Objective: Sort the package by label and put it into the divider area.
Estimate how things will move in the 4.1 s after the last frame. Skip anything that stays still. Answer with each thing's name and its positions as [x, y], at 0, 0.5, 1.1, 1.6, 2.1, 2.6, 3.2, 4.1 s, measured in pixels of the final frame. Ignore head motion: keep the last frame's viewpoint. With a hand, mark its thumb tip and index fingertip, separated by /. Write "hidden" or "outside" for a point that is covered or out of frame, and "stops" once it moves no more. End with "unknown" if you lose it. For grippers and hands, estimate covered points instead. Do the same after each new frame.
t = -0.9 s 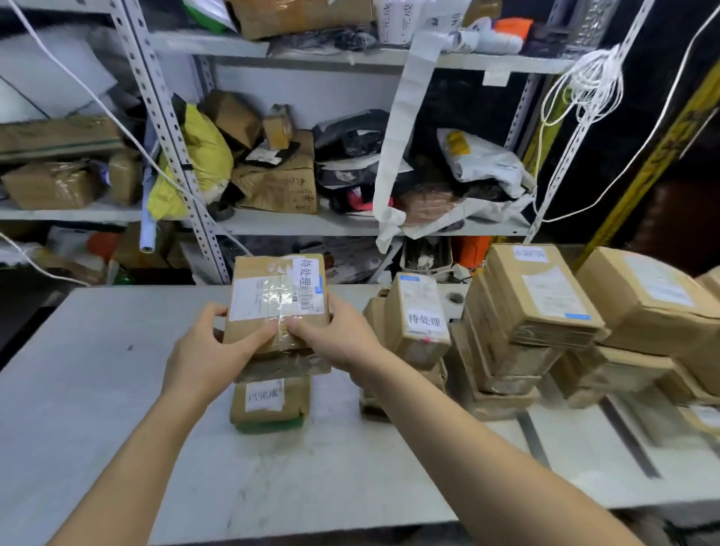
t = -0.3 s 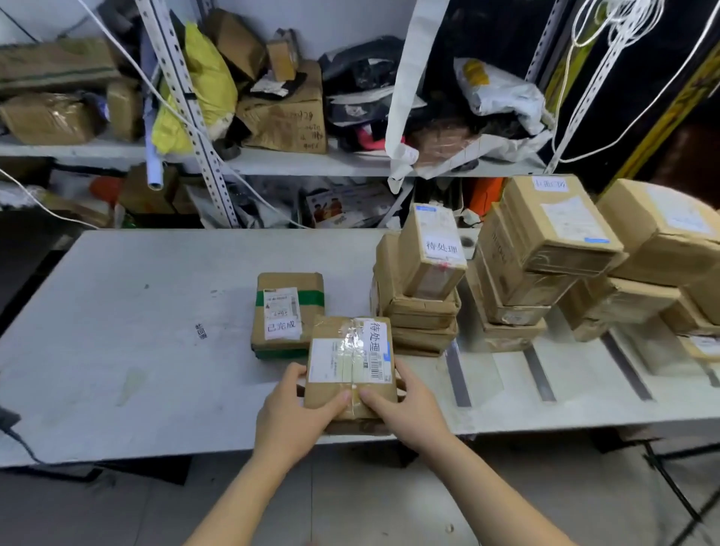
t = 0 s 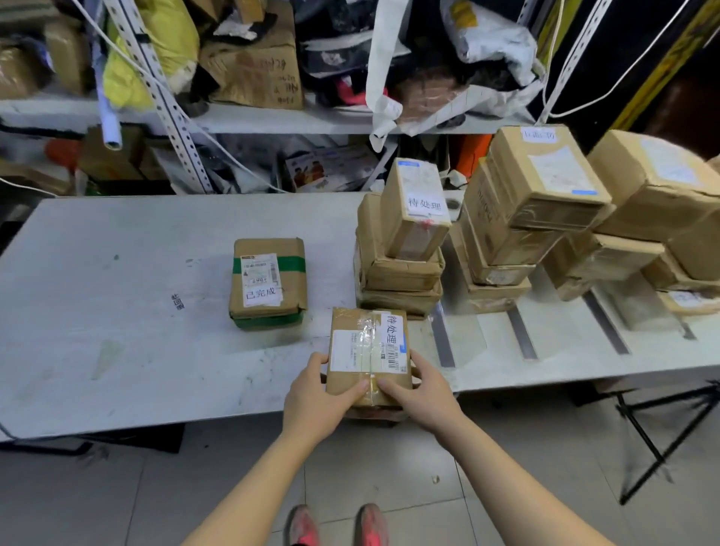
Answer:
brown cardboard box with clear tape and white label: [369, 355] [412, 350] [410, 343] stops
cardboard box with green tape stripe: [268, 281] [268, 281] [253, 265] [243, 235] [271, 82] [537, 13] outside [682, 336]
left hand: [369, 380]/[341, 359] [397, 379]/[369, 348] [241, 276]/[218, 259] [252, 251]/[246, 237] [286, 115]/[275, 85] [527, 46]/[520, 1] outside [646, 351]/[616, 321]
right hand: [382, 383]/[391, 355] [426, 365]/[447, 344] [277, 267]/[292, 247] [268, 252]/[277, 242] [306, 111]/[324, 94] [567, 42]/[594, 21] outside [668, 350]/[664, 322]

